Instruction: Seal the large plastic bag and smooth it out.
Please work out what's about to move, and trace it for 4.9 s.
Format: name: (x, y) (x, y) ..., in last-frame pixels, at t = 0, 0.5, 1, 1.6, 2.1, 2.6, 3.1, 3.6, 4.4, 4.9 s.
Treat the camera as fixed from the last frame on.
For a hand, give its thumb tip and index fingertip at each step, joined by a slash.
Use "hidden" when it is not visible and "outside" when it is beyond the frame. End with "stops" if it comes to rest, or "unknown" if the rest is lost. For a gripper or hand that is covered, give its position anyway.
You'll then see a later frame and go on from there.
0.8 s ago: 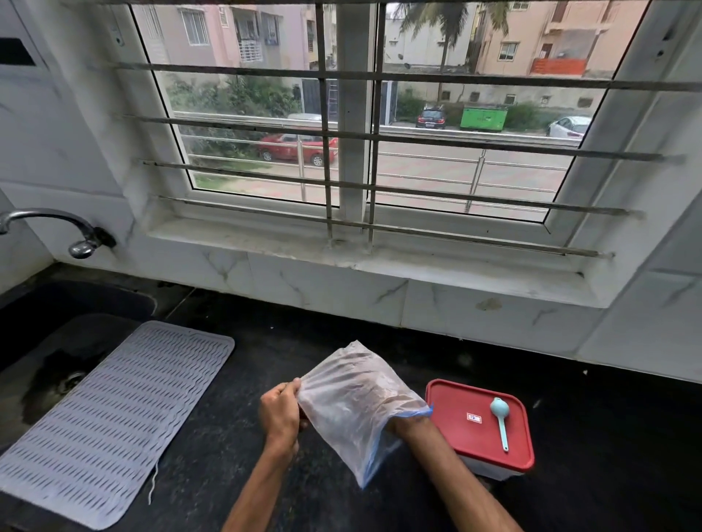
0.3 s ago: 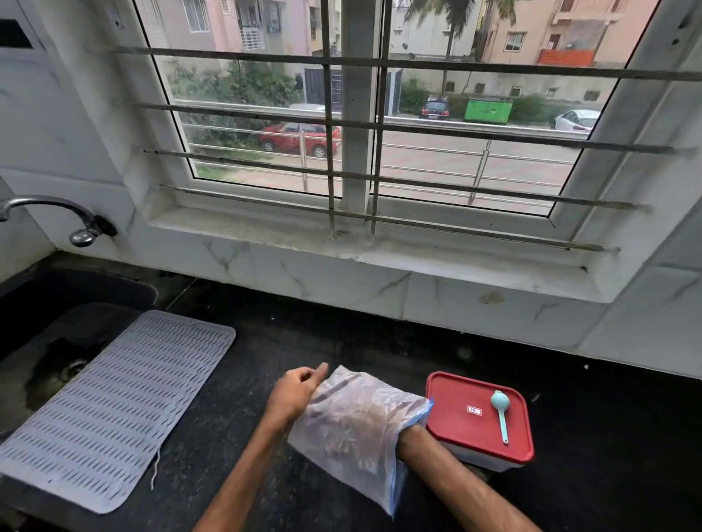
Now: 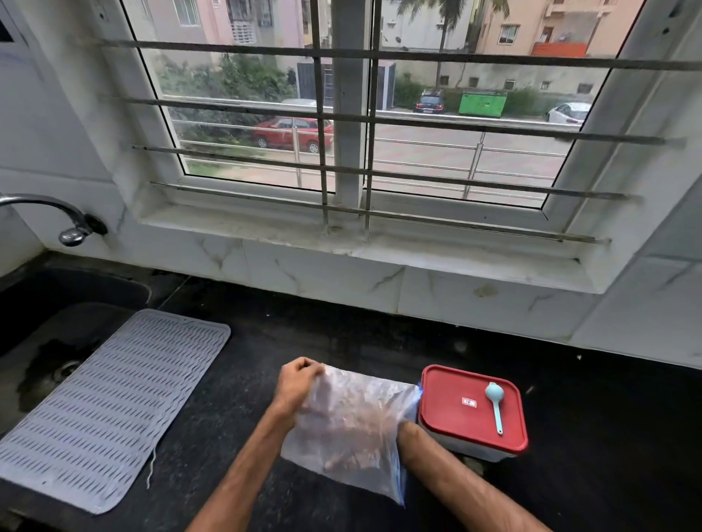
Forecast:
clear plastic zip bag with blue seal: (351, 428) (346, 423) (343, 394) (346, 402) (342, 401) (349, 407) (348, 406) (353, 409) (352, 417) (348, 405)
left hand: (318, 370)/(322, 374) (293, 394)/(295, 399) (313, 425)/(291, 428) (342, 382)/(333, 359) (331, 378)/(318, 357) (327, 369)/(330, 363) (323, 360)/(320, 352) (318, 362)/(320, 358) (325, 374)/(326, 368) (314, 357)/(317, 338)
right hand: (405, 399)/(419, 422) (378, 431)/(378, 409) (331, 387)/(348, 361) (350, 395)/(367, 367) (351, 376)/(363, 356) (381, 369)/(391, 354) (381, 369)/(390, 358) (386, 365)/(384, 352) (377, 362)/(378, 366) (380, 357)/(385, 344)

